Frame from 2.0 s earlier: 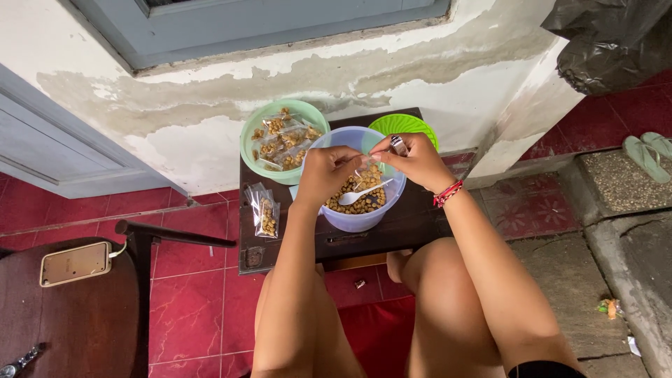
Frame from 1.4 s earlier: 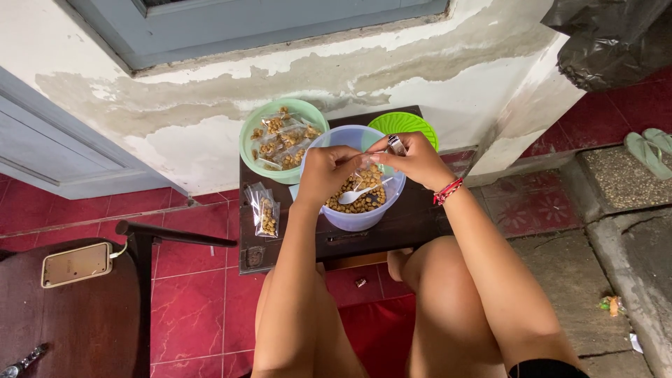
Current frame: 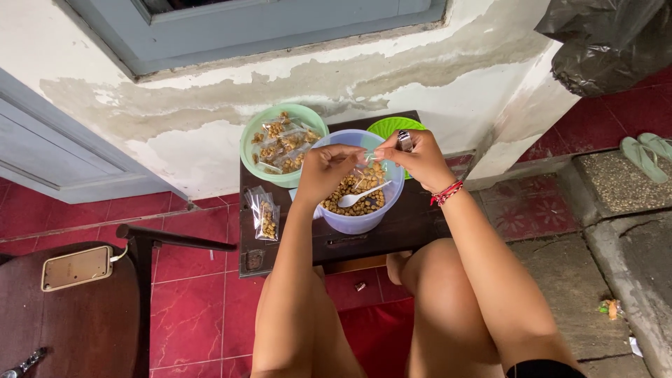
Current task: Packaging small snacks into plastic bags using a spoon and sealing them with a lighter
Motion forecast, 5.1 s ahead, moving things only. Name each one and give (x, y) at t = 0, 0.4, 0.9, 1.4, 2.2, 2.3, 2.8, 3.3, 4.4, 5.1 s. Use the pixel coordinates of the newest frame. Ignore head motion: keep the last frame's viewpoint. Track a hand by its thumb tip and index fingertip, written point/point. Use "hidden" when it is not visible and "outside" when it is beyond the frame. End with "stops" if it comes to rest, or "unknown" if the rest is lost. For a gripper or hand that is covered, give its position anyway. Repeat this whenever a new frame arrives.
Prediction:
blue and silver stapler: (404, 142) (403, 141) (406, 142) (412, 142) (407, 144) (405, 145) (409, 140) (406, 140) (448, 139) (448, 120)
small clear snack bag: (369, 169) (368, 170) (368, 168) (372, 171) (366, 172) (366, 173) (367, 162) (366, 161) (364, 148) (359, 147)
left hand: (359, 157)/(366, 149) (358, 155)/(365, 148) (354, 154)/(362, 145) (360, 162)/(366, 149) (357, 163)/(361, 154) (356, 162)/(361, 154) (362, 152)/(362, 147) (361, 148)/(362, 148) (353, 138)/(351, 135) (348, 139)/(345, 136)
right hand: (374, 152)/(376, 147) (374, 152)/(376, 145) (378, 152)/(376, 143) (384, 155)/(378, 145) (385, 157)/(377, 149) (379, 156)/(373, 149) (377, 155)/(379, 141) (377, 153)/(378, 141) (462, 118)/(454, 130) (445, 116)/(439, 118)

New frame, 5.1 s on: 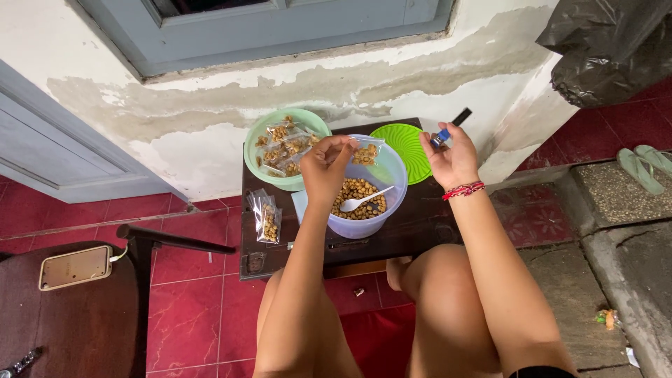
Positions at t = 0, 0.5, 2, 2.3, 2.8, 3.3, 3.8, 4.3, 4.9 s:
blue and silver stapler: (450, 128) (407, 127) (403, 134) (403, 133) (399, 137) (404, 138) (403, 136) (423, 120) (419, 113)
small clear snack bag: (364, 152) (377, 159) (386, 166) (387, 166) (387, 169) (392, 178) (393, 176) (386, 156) (370, 155)
left hand: (353, 144)/(350, 141) (368, 149)/(367, 144) (377, 152)/(380, 148) (390, 161)/(380, 151) (395, 168)/(387, 159) (389, 172)/(385, 166) (392, 170)/(384, 173) (389, 163)/(380, 148) (363, 144)/(367, 148)
right hand: (448, 124)/(442, 126) (394, 145)/(396, 125) (390, 154)/(393, 141) (389, 150)/(392, 138) (385, 157)/(388, 144) (391, 146)/(383, 148) (389, 143)/(382, 147) (423, 117)/(404, 122) (417, 124)/(411, 119)

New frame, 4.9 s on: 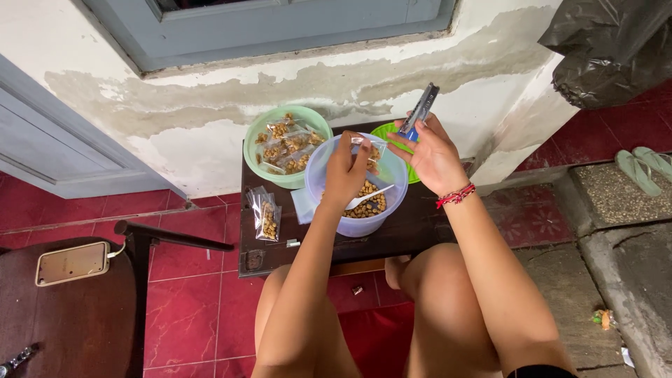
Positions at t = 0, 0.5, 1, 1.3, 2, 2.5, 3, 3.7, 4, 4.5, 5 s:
blue and silver stapler: (419, 111) (399, 125) (396, 128) (396, 130) (400, 132) (404, 129) (452, 119) (423, 221) (418, 224) stops
small clear snack bag: (370, 153) (368, 156) (369, 158) (369, 158) (369, 159) (372, 160) (350, 148) (339, 143) (349, 145) (387, 165) (376, 160)
left hand: (363, 141)/(367, 145) (376, 147)/(373, 148) (375, 146)/(372, 149) (396, 164)/(381, 156) (392, 165)/(384, 161) (397, 161)/(387, 156) (353, 139)/(354, 142) (321, 136)/(326, 136) (332, 134)/(339, 148) (382, 146)/(376, 157) (372, 141)/(373, 150)
right hand: (417, 123)/(412, 117) (391, 141)/(393, 127) (391, 143)/(396, 135) (390, 144)/(395, 137) (387, 136)/(381, 140) (390, 134)/(381, 140) (444, 116)/(439, 124) (413, 222)/(425, 218) (411, 201)/(432, 213) (389, 134)/(385, 148) (379, 132)/(377, 141)

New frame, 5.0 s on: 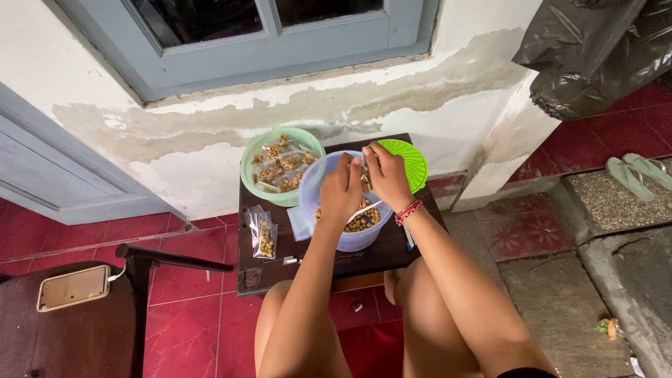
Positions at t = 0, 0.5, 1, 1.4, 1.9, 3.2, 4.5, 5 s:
small clear snack bag: (364, 176) (356, 179) hidden hidden hidden (341, 160) (269, 166) hidden
left hand: (360, 159)/(362, 167) (346, 159)/(347, 175) (344, 159)/(344, 176) (342, 159)/(343, 177) (339, 161)/(340, 179) (337, 166)/(331, 163) (263, 167)/(248, 161) (262, 165)/(248, 159)
right hand: (366, 151)/(365, 158) (355, 149)/(357, 165) (351, 154)/(352, 164) (351, 154)/(348, 163) (348, 155)/(344, 161) (345, 160)/(349, 155) (370, 176)/(366, 162) (362, 182)/(357, 168)

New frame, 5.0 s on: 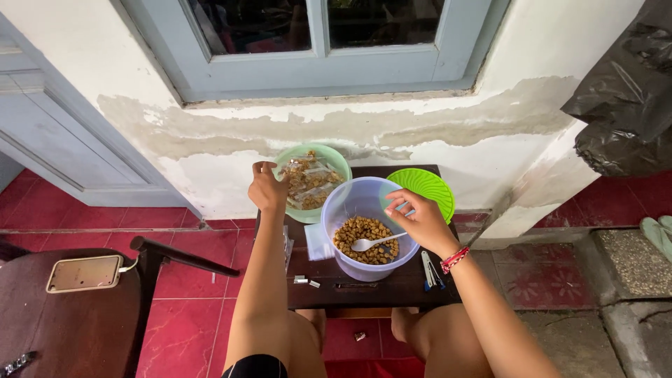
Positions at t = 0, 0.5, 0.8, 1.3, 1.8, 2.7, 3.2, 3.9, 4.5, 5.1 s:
small clear snack bag: (280, 254) (280, 254) (280, 254) (277, 260) (276, 261) (361, 222) (389, 210) stops
left hand: (288, 178)/(275, 170) (269, 193)/(274, 209) (273, 223)/(265, 226) (272, 246)/(268, 247) (279, 255)/(266, 249) (360, 212)/(350, 202) (388, 202)/(380, 191) (383, 207)/(383, 195) (379, 203)/(379, 193) (381, 199)/(384, 194)
right hand: (390, 212)/(387, 197) (389, 200)/(382, 207) (395, 195)/(388, 202) (402, 192)/(395, 198) (404, 193)/(396, 198) (370, 210)/(369, 198) (398, 192)/(398, 186) (389, 197)/(392, 191) (390, 199)/(392, 192) (394, 199)/(396, 192)

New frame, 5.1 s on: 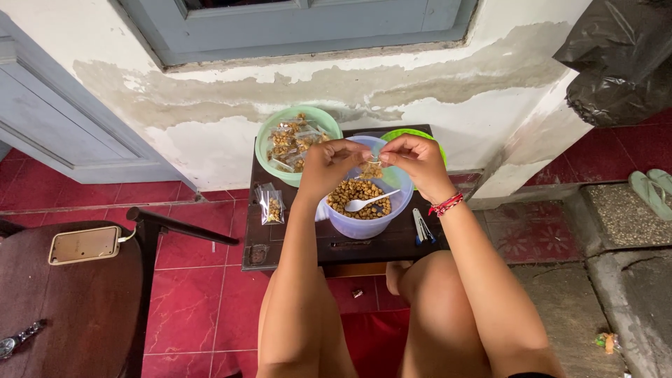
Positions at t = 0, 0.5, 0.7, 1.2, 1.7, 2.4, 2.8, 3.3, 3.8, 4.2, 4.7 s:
small clear snack bag: (371, 165) (375, 167) (373, 166) (376, 169) (372, 170) (369, 175) stops
right hand: (380, 156)/(383, 149) (388, 144)/(387, 138) (385, 145)/(383, 138) (390, 147)/(386, 140) (382, 152)/(382, 142) (375, 158)/(373, 145) stops

